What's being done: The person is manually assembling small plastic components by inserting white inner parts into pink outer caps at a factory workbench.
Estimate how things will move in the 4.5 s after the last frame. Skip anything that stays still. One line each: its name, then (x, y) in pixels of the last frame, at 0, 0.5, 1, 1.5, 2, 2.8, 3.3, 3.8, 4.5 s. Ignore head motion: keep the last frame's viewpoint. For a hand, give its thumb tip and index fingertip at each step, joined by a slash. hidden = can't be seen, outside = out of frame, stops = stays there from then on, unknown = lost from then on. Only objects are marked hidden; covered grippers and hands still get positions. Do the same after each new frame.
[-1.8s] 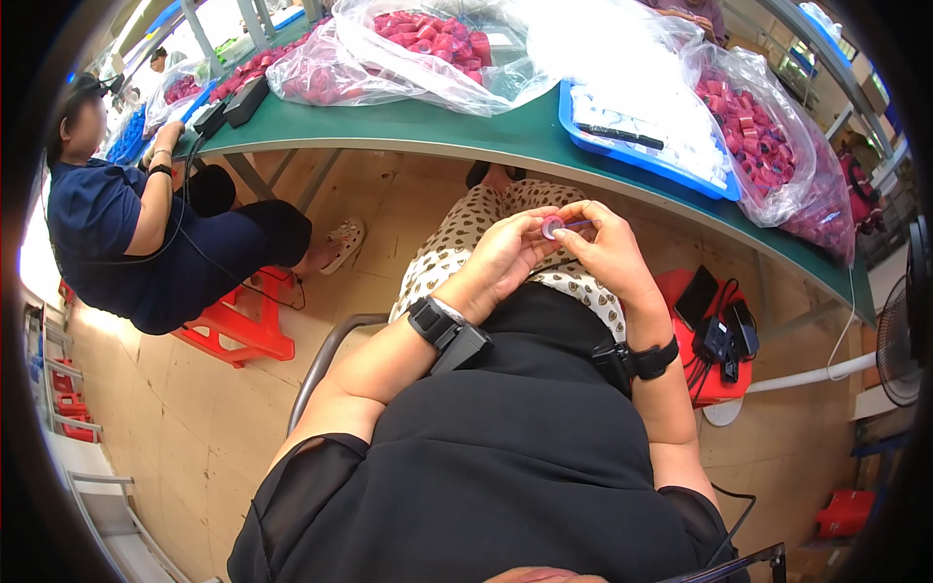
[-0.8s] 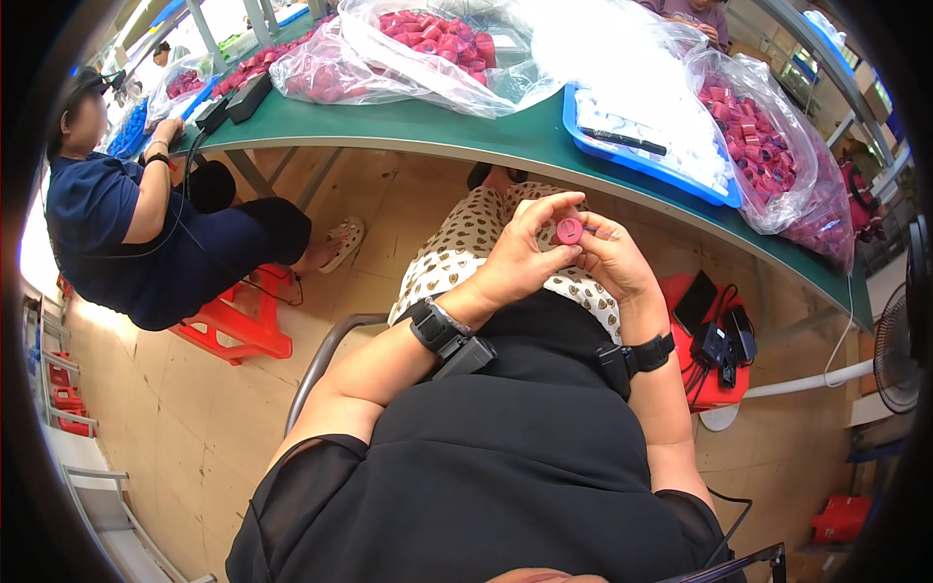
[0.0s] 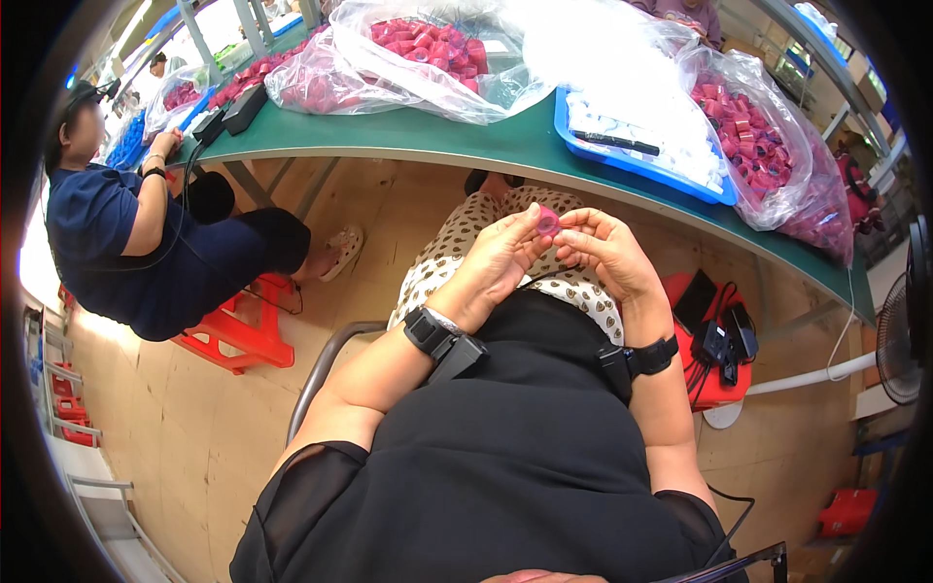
left hand: (530, 206)/(544, 212) (532, 209)/(546, 211) (537, 206)/(554, 218) (543, 213)/(559, 216) (559, 218)/(570, 208) (556, 215)/(563, 208) (557, 219)/(563, 213) (556, 223)/(564, 217) (551, 226)/(561, 218)
right hand: (568, 233)/(562, 222) (562, 233)/(560, 220) (571, 216)/(568, 216) (559, 231)/(559, 210) (556, 239)/(553, 201) (556, 239)/(554, 204) stops

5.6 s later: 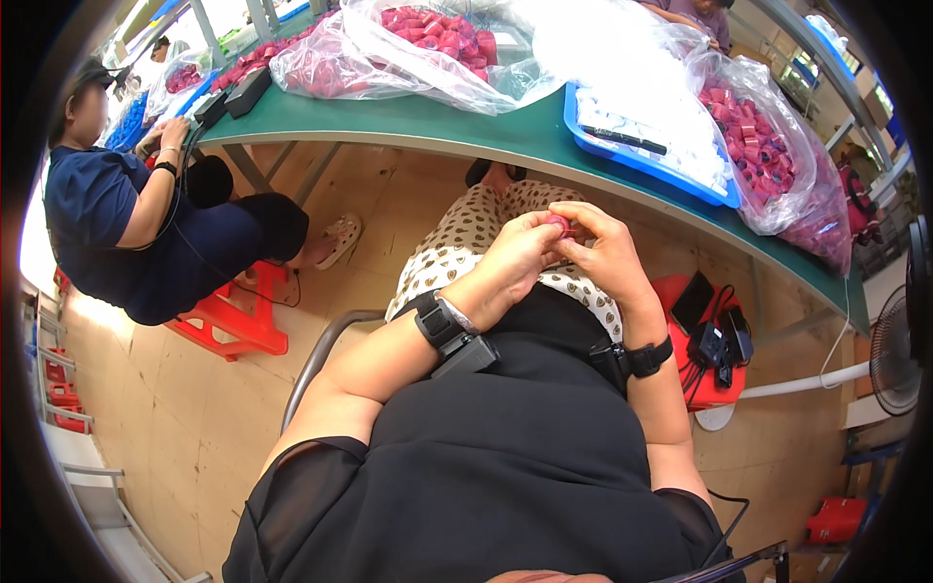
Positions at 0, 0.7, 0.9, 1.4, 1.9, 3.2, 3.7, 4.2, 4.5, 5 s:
pink outer cap: hidden hidden hidden hidden hidden (553, 214) (555, 214) (584, 236) (579, 265) (589, 258)
white plastic insert: hidden hidden hidden hidden hidden (533, 234) (539, 237) (535, 239) (535, 256) (536, 240)
left hand: (565, 223)/(572, 217) outside (560, 37)/(565, 28) (602, 115)/(599, 104) (612, 82)/(612, 84) (532, 201)/(549, 227) (537, 202)/(557, 220) (547, 211)/(561, 221) (563, 222)/(572, 217) (552, 217)/(557, 215)
right hand: (561, 241)/(557, 209) (757, 130)/(758, 118) (775, 135)/(778, 131) (748, 150)/(762, 143) (767, 103)/(768, 91) (594, 212)/(597, 185) (563, 220)/(562, 200) (582, 207)/(580, 210) (568, 229)/(561, 237) (569, 223)/(560, 230)

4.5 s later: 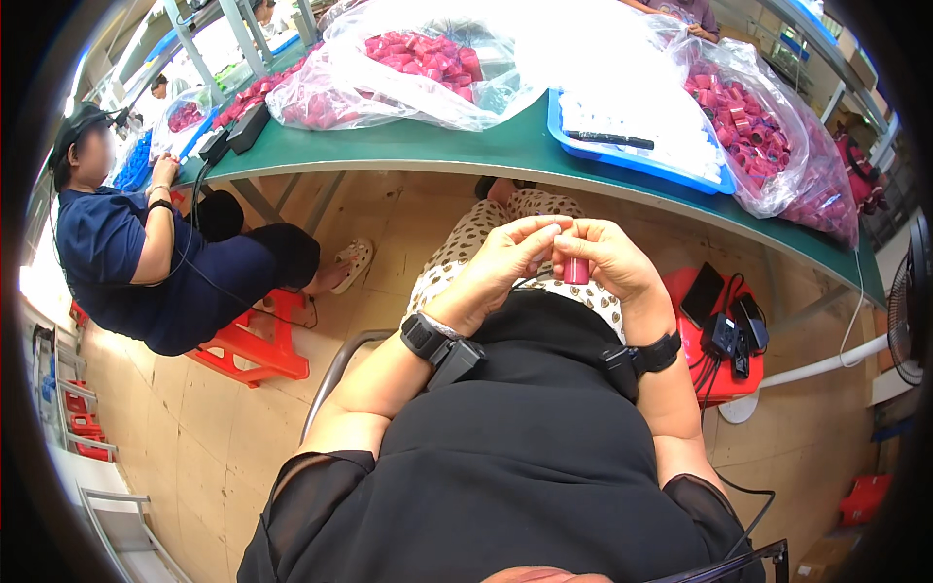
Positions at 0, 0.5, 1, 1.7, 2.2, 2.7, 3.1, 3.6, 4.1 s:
white plastic insert: (532, 265) (532, 250) (532, 235) (535, 230) (541, 230) (541, 235) stops
left hand: (555, 229)/(565, 223) (545, 226)/(551, 223) (519, 204)/(548, 217) (538, 227)/(545, 219) (530, 222)/(544, 214) (530, 223)/(536, 216) (536, 226)/(539, 215) stops
right hand: (561, 236)/(556, 244) (562, 230)/(555, 237) (565, 225)/(564, 224) stops

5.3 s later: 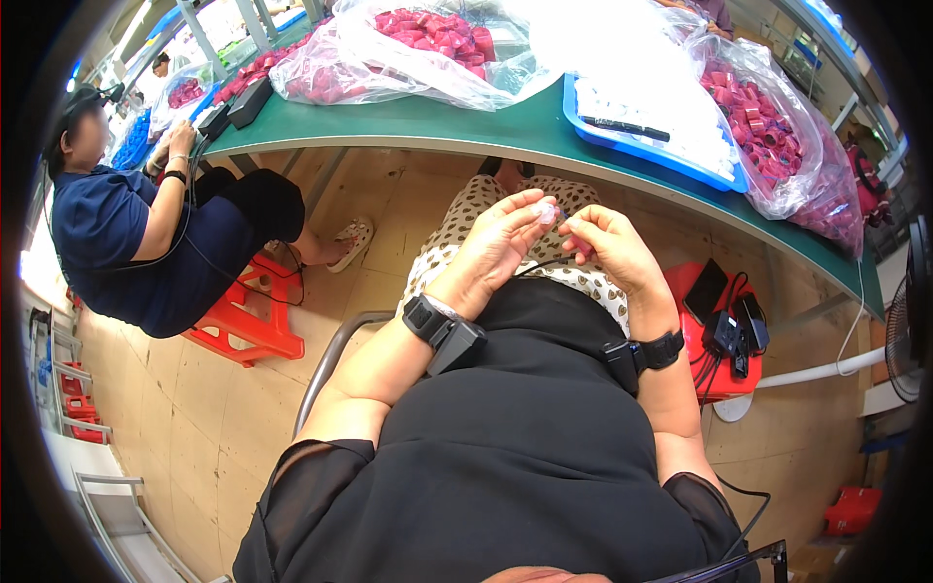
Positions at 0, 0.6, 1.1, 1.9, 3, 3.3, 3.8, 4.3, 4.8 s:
left hand: (540, 208)/(540, 194) (539, 208)/(543, 198) (549, 216)/(557, 211) (541, 206)/(555, 213) (554, 220)/(555, 210) (563, 229)/(561, 214) (572, 232)/(553, 184) (573, 232)/(562, 193) (572, 232)/(565, 190)
right hand: (570, 219)/(566, 229) (569, 225)/(565, 234) (567, 222)/(567, 233) (570, 223)/(576, 227) (563, 229)/(565, 227) (563, 232)/(567, 219) (561, 217)/(561, 215) (578, 204)/(573, 206) (562, 213)/(563, 212)

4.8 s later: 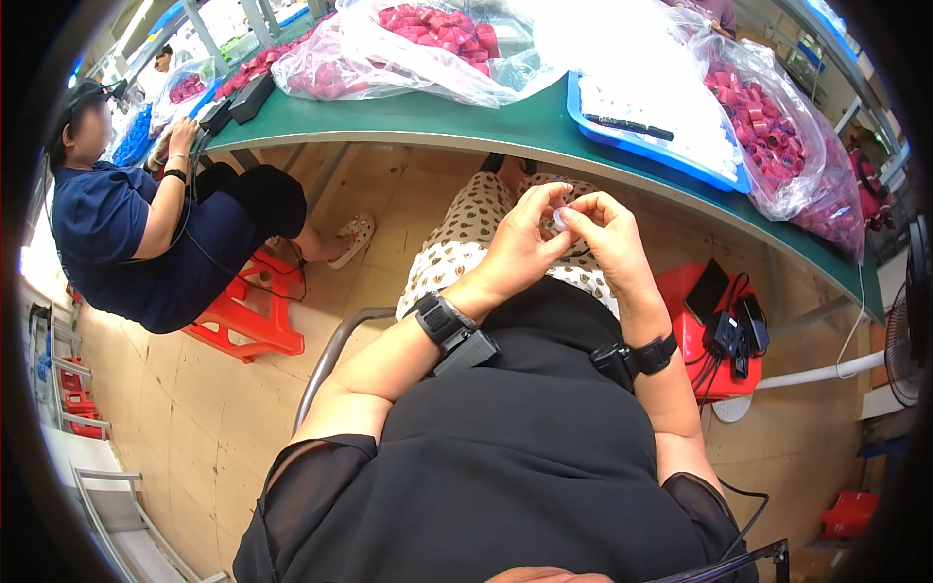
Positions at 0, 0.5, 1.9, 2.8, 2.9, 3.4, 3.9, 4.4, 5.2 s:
pink outer cap: (576, 227) (572, 225) (554, 219) stops
left hand: (576, 230)/(568, 188) (568, 224)/(573, 211) (541, 200)/(568, 203) (540, 198)/(563, 215) (541, 198)/(564, 206) (539, 201)/(555, 194) (542, 205)/(560, 201) stops
right hand: (566, 211)/(567, 210) (583, 202)/(585, 204) (568, 214)/(575, 213) (566, 218)/(572, 217) (569, 215)/(573, 215) (573, 210)/(581, 212) (565, 213)/(579, 215) (564, 213)/(578, 216) (557, 216)/(566, 217)

